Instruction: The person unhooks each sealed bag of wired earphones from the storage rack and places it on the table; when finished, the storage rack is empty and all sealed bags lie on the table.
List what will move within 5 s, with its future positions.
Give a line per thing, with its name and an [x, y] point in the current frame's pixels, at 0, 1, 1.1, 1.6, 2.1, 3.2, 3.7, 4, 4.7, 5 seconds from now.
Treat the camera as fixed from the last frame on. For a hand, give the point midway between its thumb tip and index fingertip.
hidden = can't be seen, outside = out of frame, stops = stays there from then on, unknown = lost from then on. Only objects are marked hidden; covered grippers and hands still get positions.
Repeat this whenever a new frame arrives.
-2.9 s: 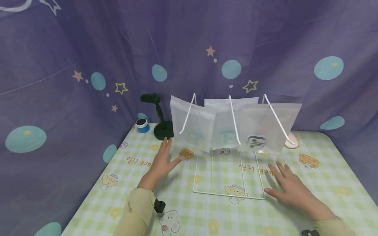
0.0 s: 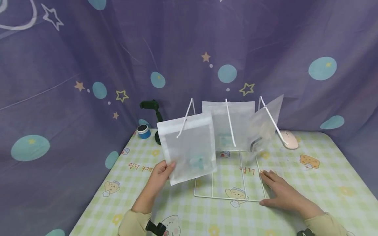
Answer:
white sealed bag with teal earphones: [188, 148] [171, 165] [159, 161] [136, 155] [166, 166] [174, 172] stops
left hand: [173, 163] [150, 182] [142, 181] [124, 171] [148, 171] [154, 171] [152, 167] [171, 162] [207, 144] [209, 142]

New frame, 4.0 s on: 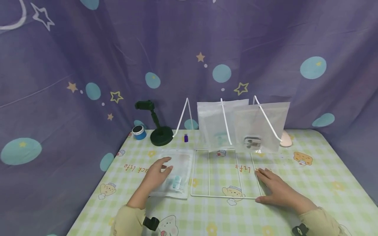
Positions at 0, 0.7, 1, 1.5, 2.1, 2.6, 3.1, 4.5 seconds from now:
white sealed bag with teal earphones: [217, 130] [217, 130] [219, 128] [221, 130] [221, 130] [225, 135] [226, 142] [229, 172]
left hand: [167, 162] [203, 144] [205, 142] [214, 144] [214, 146] [213, 151] [209, 160] [203, 190]

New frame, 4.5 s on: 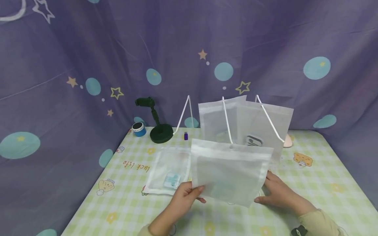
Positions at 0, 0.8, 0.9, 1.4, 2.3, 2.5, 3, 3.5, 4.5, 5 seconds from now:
white sealed bag with teal earphones: [229, 172] [152, 137] [141, 136] [127, 146] [127, 169] [129, 169] [134, 169] stops
left hand: [202, 189] [146, 165] [136, 163] [115, 167] [108, 179] [109, 178] [111, 176] [112, 174] [195, 185] [193, 183]

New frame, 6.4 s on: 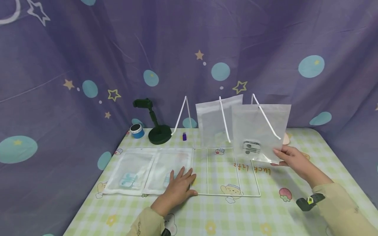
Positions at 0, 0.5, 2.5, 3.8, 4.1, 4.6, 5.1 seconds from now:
sealed bag with black earphones: [260, 132] [268, 144] [297, 158] hidden [273, 175] stops
right hand: [267, 152] [276, 160] [308, 174] unknown

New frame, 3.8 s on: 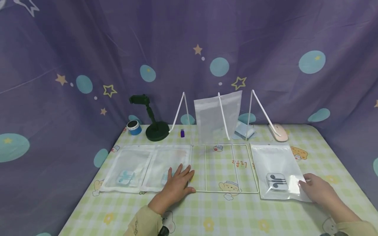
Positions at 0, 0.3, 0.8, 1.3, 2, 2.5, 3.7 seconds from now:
white sealed bag with teal earphones: [218, 119] [218, 119] [218, 119] [218, 119] [219, 119] [220, 118] [229, 143]

